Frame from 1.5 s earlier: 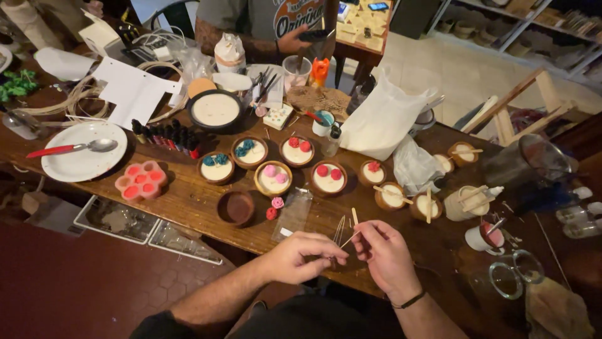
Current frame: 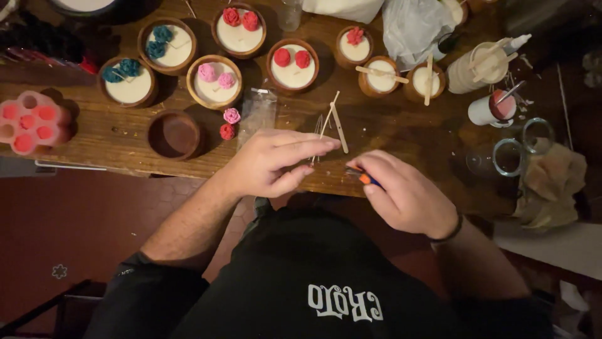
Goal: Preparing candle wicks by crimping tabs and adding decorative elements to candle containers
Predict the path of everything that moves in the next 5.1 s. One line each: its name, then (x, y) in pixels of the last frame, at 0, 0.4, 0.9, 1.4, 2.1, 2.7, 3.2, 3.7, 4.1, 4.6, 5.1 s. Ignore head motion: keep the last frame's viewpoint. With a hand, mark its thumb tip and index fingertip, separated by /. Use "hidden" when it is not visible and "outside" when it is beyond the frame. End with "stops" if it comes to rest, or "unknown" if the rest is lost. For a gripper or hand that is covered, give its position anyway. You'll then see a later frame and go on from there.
candle wick with metal tab: (326, 122) (332, 130) (332, 131) (329, 131) (323, 125) (316, 123) (327, 190) (324, 193) (316, 178) (308, 133) (305, 138)
orange and blue pliers: (365, 179) (345, 172) (341, 178) (336, 178) (331, 175) (355, 173) (373, 163) (370, 160) (413, 148) (403, 177) (382, 151)
left hand: (313, 168)/(336, 147) (316, 176)/(339, 155) (314, 173)/(337, 156) (314, 170)/(334, 155) (312, 165)/(329, 153) (304, 165)/(321, 158) (313, 214)/(325, 219) (304, 216)/(315, 223) (296, 204)/(308, 209) (300, 157)/(302, 157) (293, 168)/(304, 162)
right hand: (368, 183)/(351, 161) (344, 177)/(335, 164) (341, 182)/(332, 167) (329, 183)/(332, 170) (324, 181)/(329, 169) (342, 177)/(341, 163) (342, 177)/(353, 167) (337, 175)/(351, 164) (373, 151)/(390, 146) (388, 165)/(393, 163) (381, 155)/(391, 135)

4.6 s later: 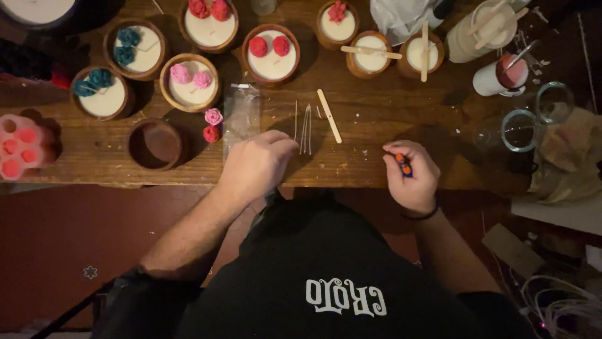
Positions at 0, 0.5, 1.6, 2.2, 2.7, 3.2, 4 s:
orange and blue pliers: (403, 162) (377, 137) (344, 97) stops
stained beige cloth: (570, 153) (570, 153) (558, 152) outside (534, 302) (560, 336) outside
left hand: (290, 152)/(292, 152) (283, 164)/(295, 156) (303, 228)/(320, 222) (481, 300)/(486, 250) (516, 288)/(513, 258) (564, 333)/(559, 327) (500, 320)/(483, 317)
right hand: (384, 151)/(390, 149) (375, 142)/(385, 120) (563, 159)/(600, 148) outside (538, 312)/(564, 283) outside/(541, 299) (520, 233)/(528, 226)

